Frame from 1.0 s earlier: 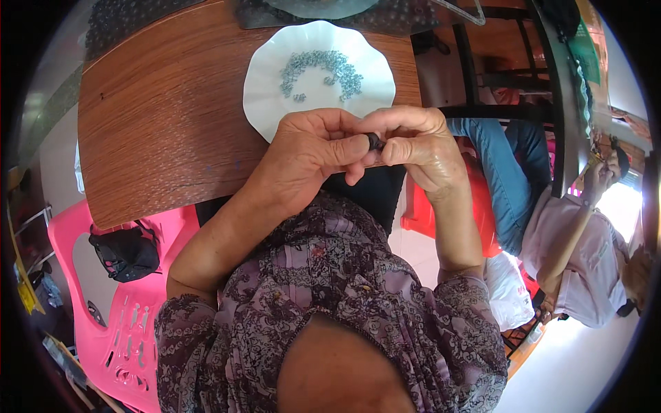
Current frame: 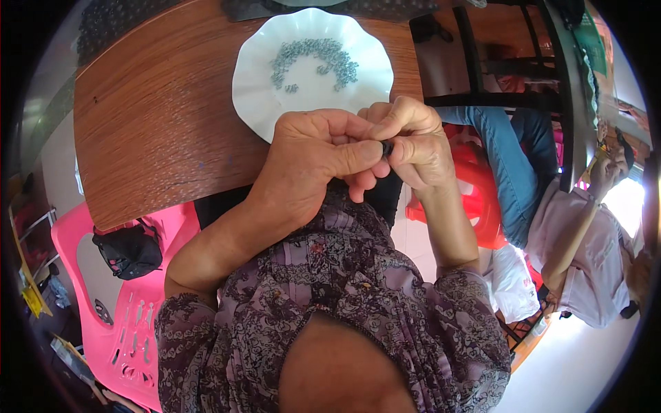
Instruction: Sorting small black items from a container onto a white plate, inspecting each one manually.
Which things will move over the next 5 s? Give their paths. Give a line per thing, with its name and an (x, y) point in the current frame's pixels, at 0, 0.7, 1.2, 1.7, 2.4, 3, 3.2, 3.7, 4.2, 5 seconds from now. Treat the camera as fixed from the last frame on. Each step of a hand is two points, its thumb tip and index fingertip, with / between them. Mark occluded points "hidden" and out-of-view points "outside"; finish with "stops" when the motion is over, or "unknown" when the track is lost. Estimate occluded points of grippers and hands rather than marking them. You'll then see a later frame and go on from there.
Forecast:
small tangled clump of metal springs: (291, 89) (291, 89) (291, 89) (303, 87) (327, 96) (330, 93) (333, 90) (333, 95) (328, 96) (324, 95)
left hand: (376, 142)/(378, 140) (366, 142)/(372, 134) outside unknown
right hand: (387, 153)/(380, 134) (382, 157)/(376, 135) (331, 102)/(320, 80) (313, 95)/(310, 85) (336, 103)/(335, 97) (343, 99)/(347, 88) (346, 98)/(351, 88) (345, 103)/(350, 93) (337, 103)/(343, 91) (335, 101)/(337, 92)

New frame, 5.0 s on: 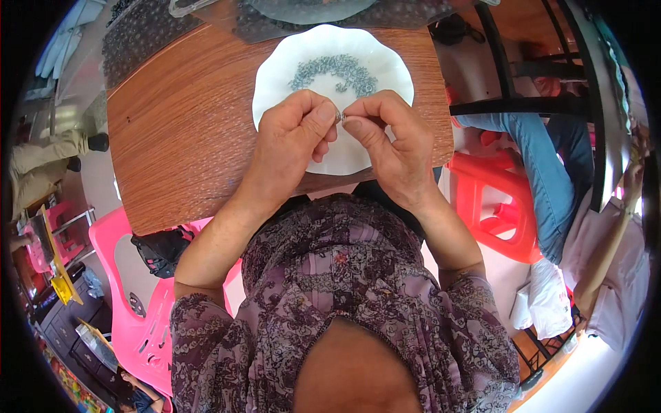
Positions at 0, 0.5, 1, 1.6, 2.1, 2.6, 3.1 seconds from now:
left hand: (331, 106)/(335, 122) (328, 109)/(332, 108) (331, 116)/(332, 98) (326, 116)/(326, 91) (325, 113)/(325, 92) (317, 112)/(321, 95) (332, 127)/(330, 121)
right hand: (352, 121)/(355, 112) (351, 113)/(347, 116) (352, 111)/(346, 110) (351, 104)/(342, 116) (351, 102)/(342, 115) (349, 116)/(348, 111) (371, 113)/(371, 104)

